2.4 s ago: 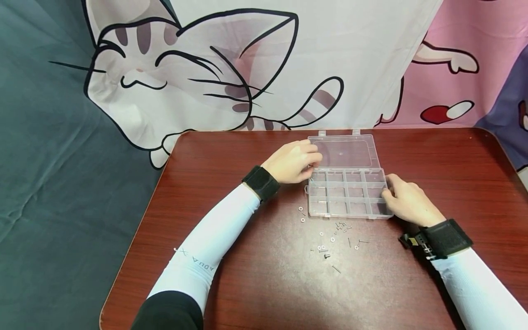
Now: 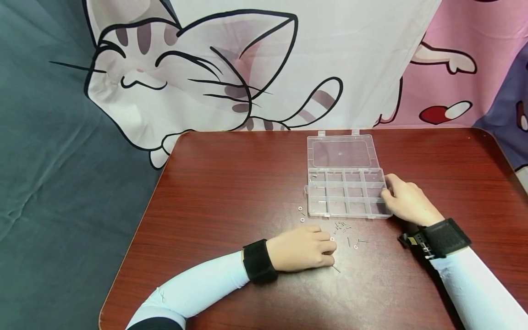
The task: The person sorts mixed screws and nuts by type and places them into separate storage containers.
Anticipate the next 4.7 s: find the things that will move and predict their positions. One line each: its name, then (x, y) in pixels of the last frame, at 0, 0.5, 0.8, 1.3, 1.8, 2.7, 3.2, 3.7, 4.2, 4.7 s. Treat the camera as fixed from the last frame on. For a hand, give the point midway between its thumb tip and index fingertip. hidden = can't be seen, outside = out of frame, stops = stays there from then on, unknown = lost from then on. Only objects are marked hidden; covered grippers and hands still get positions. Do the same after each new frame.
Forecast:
left hand: (319, 261) (321, 263) (318, 249) (313, 198) (315, 169) (320, 172) (300, 186) (292, 201) (294, 209) (293, 209)

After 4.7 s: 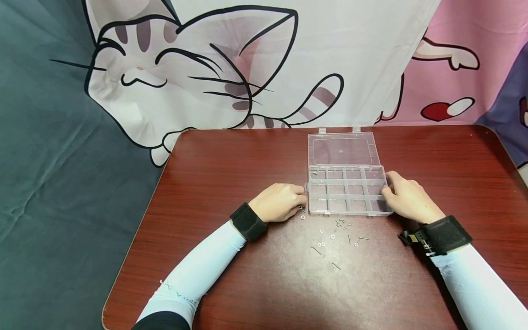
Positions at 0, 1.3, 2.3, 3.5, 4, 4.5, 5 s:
small silver washer: (300, 207) hidden hidden (314, 193) stops
left hand: (294, 207) (302, 180) (315, 202) (298, 220) (297, 219) (294, 210) (305, 186)

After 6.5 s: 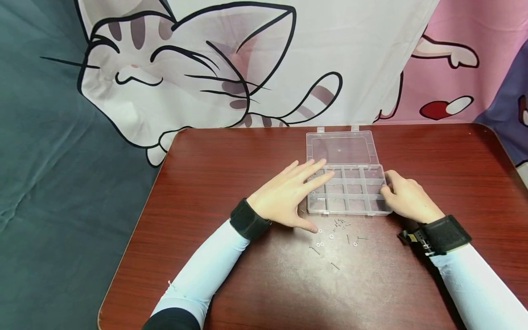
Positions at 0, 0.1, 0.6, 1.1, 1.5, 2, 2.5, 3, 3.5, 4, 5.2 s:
left hand: (319, 203) (319, 209) (318, 230) (328, 240) (323, 236) (323, 235) (322, 212) (313, 180) (317, 177) (320, 192) (317, 234)

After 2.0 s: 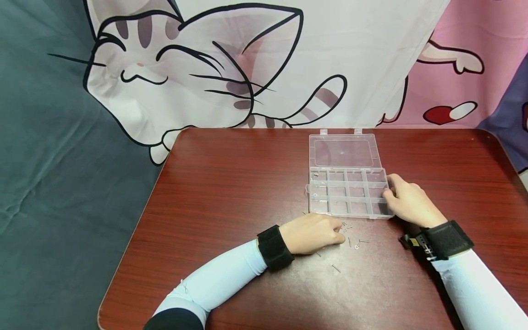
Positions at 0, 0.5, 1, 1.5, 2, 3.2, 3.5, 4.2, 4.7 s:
left hand: (325, 237) (324, 214) (316, 182) (320, 179) (323, 194) (319, 235) (314, 235) (320, 234) (313, 199)

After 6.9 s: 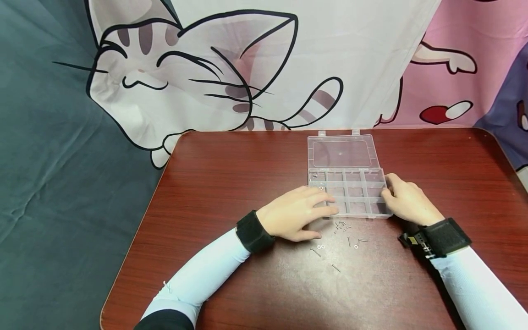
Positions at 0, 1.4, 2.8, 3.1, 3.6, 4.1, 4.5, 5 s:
left hand: (323, 224) (319, 244) (309, 181) (308, 181) (325, 191) (340, 213) (353, 241) (351, 252)

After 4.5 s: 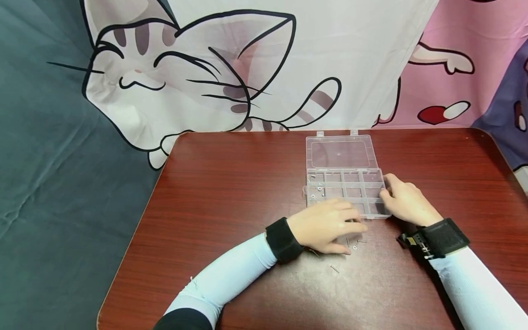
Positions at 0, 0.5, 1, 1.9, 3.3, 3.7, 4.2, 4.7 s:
left hand: (351, 242) (350, 253) (352, 255) (349, 250) (322, 186) (324, 187) (320, 208) (318, 246)

